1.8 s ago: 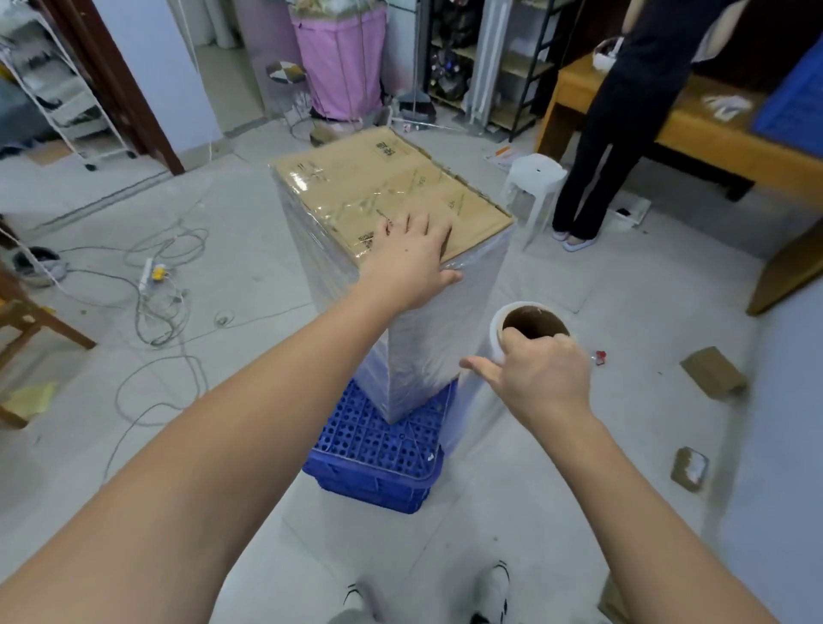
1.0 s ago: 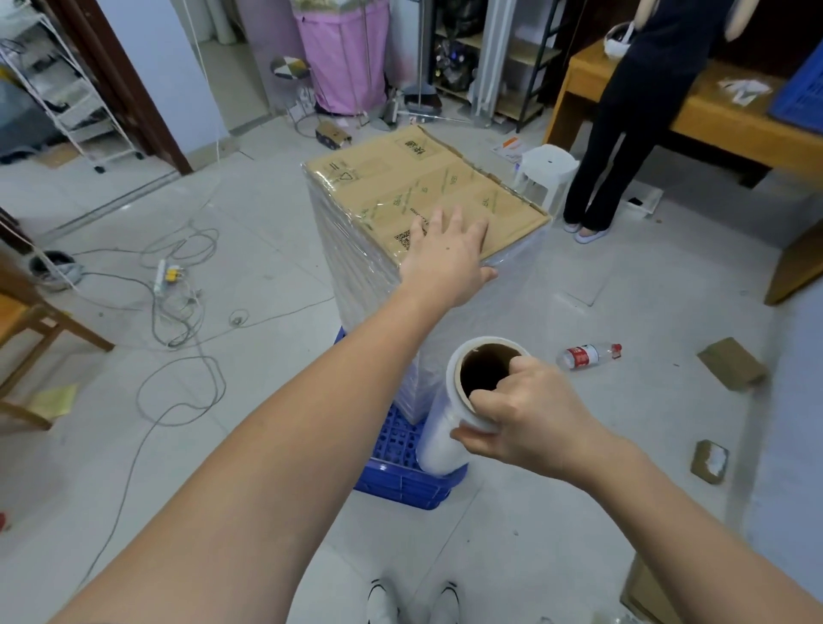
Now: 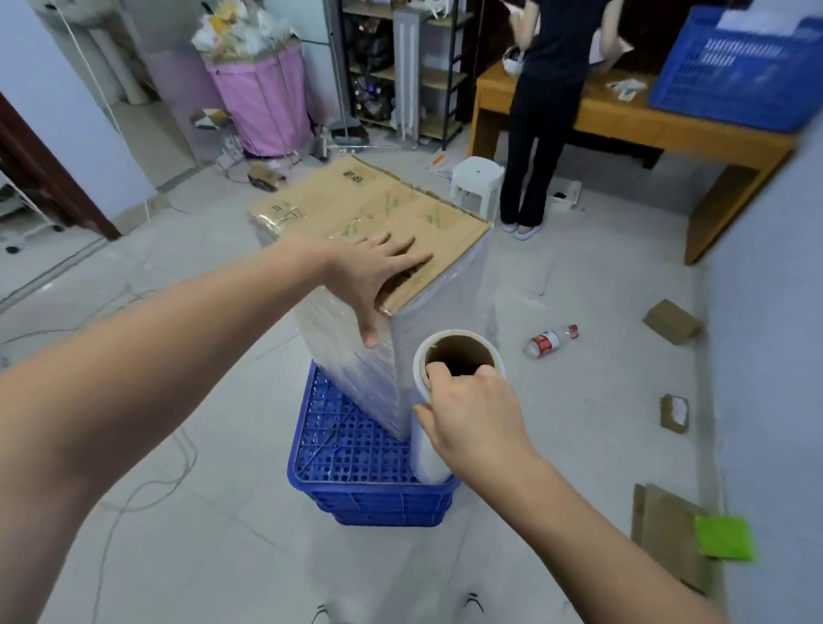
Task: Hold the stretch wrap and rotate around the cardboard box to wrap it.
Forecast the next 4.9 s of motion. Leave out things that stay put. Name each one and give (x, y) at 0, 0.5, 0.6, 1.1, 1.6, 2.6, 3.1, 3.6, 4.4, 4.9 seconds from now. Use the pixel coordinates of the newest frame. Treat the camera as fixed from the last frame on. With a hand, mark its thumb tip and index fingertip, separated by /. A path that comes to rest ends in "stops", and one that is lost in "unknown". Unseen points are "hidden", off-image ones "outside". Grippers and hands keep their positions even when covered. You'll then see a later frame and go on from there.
roll of clear stretch wrap: (447, 401) (413, 395) (413, 397) (380, 400) (329, 394) (287, 368) (265, 368) (229, 353) (218, 372) (190, 340)
left hand: (380, 345)/(430, 248) (378, 318)/(411, 248) (380, 318)/(412, 246) (403, 306)/(424, 238) (407, 306)/(426, 239) (325, 288)/(382, 235) (355, 270)/(391, 214) (352, 270)/(385, 213) (342, 285)/(378, 223) (277, 260)/(332, 230)
right hand: (414, 387)/(431, 373) (392, 351)/(427, 373) (407, 354)/(427, 372) (360, 387)/(392, 403) (301, 418)/(335, 405) (293, 362)/(297, 359) (257, 380)/(259, 372) (212, 375)/(216, 375) (195, 388)/(195, 374) (201, 323)/(202, 333)

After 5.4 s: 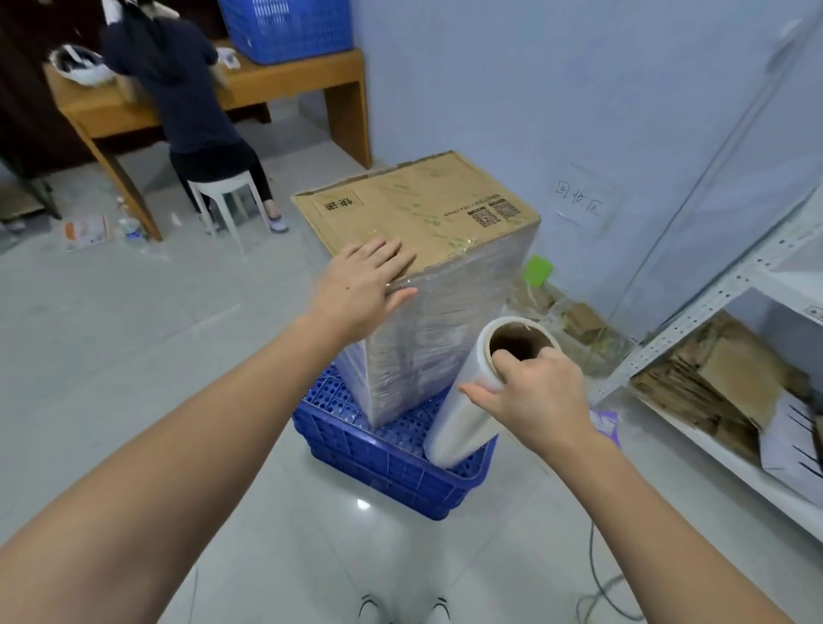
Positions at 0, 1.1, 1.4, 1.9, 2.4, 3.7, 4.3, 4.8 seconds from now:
roll of clear stretch wrap: (489, 390) (478, 430) (450, 419) (420, 408) (335, 406) (304, 376) (292, 376) (247, 338)
left hand: (414, 286)/(404, 253) (457, 317)/(452, 254) (407, 341)/(446, 260) (407, 339)/(445, 266) (418, 345)/(457, 275) (340, 274)/(398, 221) (354, 263)/(401, 226) (366, 270)/(410, 232)
right hand: (461, 396)/(511, 384) (424, 428)/(463, 403) (438, 411)/(456, 415) (395, 416)/(426, 424) (320, 431)/(342, 432) (295, 340)/(322, 362) (297, 341)/(299, 376) (230, 347)/(238, 354)

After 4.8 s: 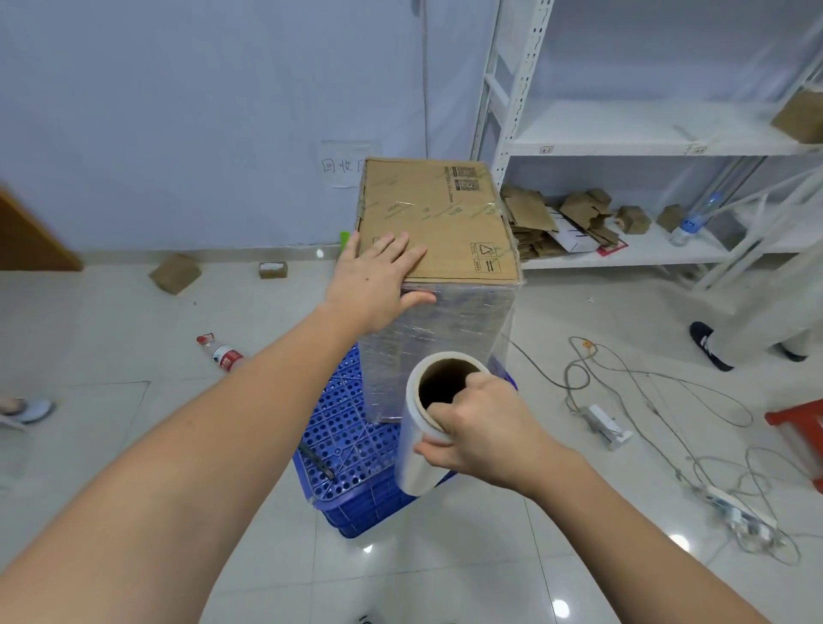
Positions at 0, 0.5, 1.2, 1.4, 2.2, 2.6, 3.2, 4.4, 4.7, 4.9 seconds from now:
roll of clear stretch wrap: (437, 419) (429, 413) (446, 425) (445, 424) (384, 424) (391, 429) (410, 410) (336, 428) (295, 417) (296, 408)
left hand: (437, 289)/(422, 239) (438, 290)/(422, 240) (435, 292)/(417, 242) (434, 294)/(417, 243) (422, 296)/(410, 245) (427, 299)/(413, 249) (414, 299)/(416, 245) (422, 285)/(447, 259) stops
right hand: (425, 445)/(457, 432) (409, 429)/(440, 420) (427, 443)/(460, 434) (424, 446)/(458, 433) (360, 387)/(394, 409) (361, 386)/(404, 395) (393, 370)/(418, 397) (328, 415)/(348, 451) (283, 422)/(299, 439) (274, 425)/(299, 436)

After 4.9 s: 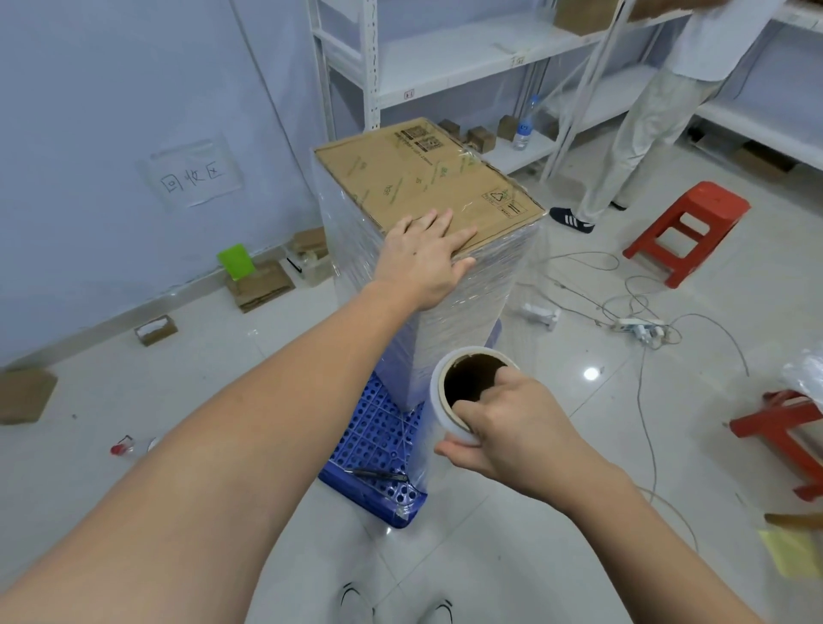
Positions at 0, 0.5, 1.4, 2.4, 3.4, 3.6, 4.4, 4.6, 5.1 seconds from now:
roll of clear stretch wrap: (459, 418) (467, 422) (429, 406) (344, 377) (296, 349) (291, 345) (226, 305) (228, 301) (211, 290)
left hand: (472, 253)/(472, 221) (472, 257)/(472, 221) (417, 299)/(453, 233) (471, 297)/(491, 224) (338, 248)/(394, 200) (317, 225)/(370, 182) (340, 214)/(379, 178) (335, 215)/(375, 181) (331, 216)/(373, 184)
right hand: (446, 446)/(488, 437) (419, 409)/(464, 400) (404, 360)/(453, 387) (315, 381)/(342, 380) (281, 314)/(312, 341) (303, 326)/(309, 332) (223, 308)/(226, 318) (212, 314)/(216, 315) (198, 267)/(220, 275)

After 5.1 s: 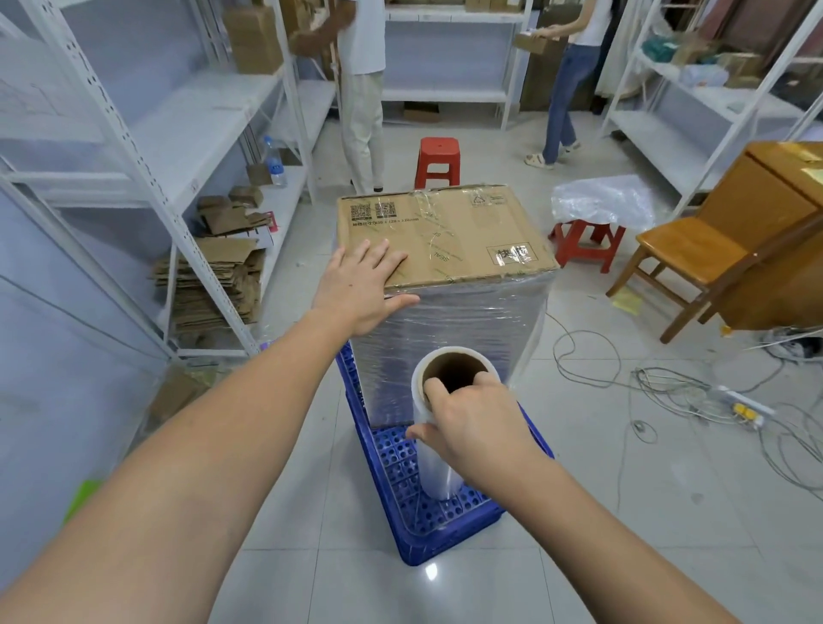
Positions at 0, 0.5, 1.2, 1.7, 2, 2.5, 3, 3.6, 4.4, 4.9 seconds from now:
roll of clear stretch wrap: (449, 417) (457, 424) (415, 406) (384, 410) (370, 427) (339, 440) (301, 430) (302, 421) (252, 376) (260, 382)
left hand: (418, 291)/(401, 248) (432, 294)/(409, 249) (366, 337)/(406, 268) (365, 338)/(400, 274) (385, 354)/(417, 289) (385, 373)/(417, 311) (362, 347)/(416, 301) (353, 316)/(423, 273) (363, 337)/(429, 288) (361, 337)/(427, 287)
right hand: (402, 419)/(439, 399) (404, 415)/(450, 405) (411, 377)/(433, 388) (365, 391)/(407, 407) (350, 432)/(385, 437) (312, 454)/(342, 448) (298, 431)/(302, 423) (313, 402)/(312, 415) (229, 387)/(234, 394) (235, 381)/(250, 390)

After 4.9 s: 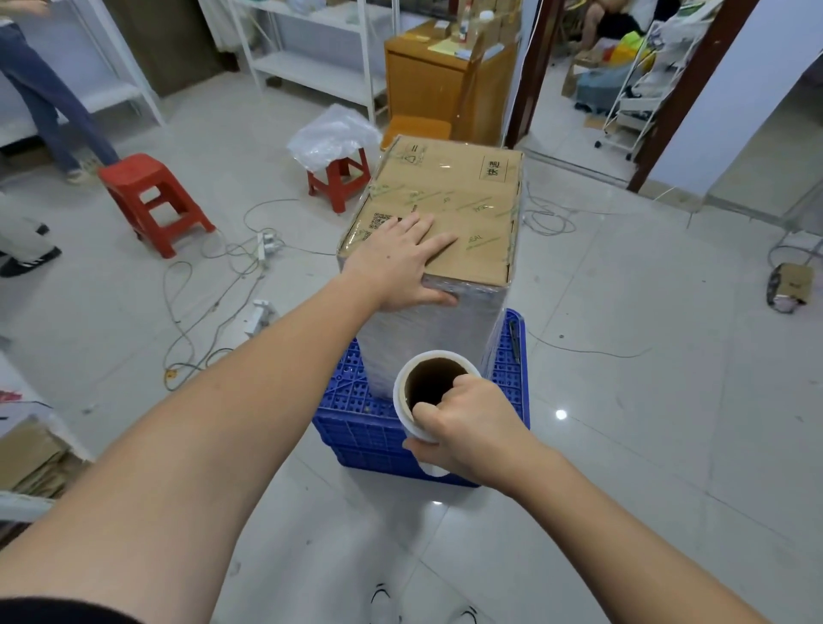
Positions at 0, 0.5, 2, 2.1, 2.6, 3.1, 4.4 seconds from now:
roll of clear stretch wrap: (436, 409) (399, 394) (336, 391) (336, 386) (334, 368) (294, 358) (267, 320)
left hand: (459, 300)/(453, 226) (434, 307)/(450, 229) (425, 301)/(450, 233) (422, 303)/(449, 233) (363, 281)/(420, 242) (385, 274)/(429, 243) (382, 276)/(428, 244)
right hand: (413, 435)/(437, 423) (386, 411)/(416, 406) (310, 390)/(319, 379) (288, 376)/(322, 380) (336, 340)/(350, 362) (295, 363)/(289, 366) (248, 286)/(273, 312)

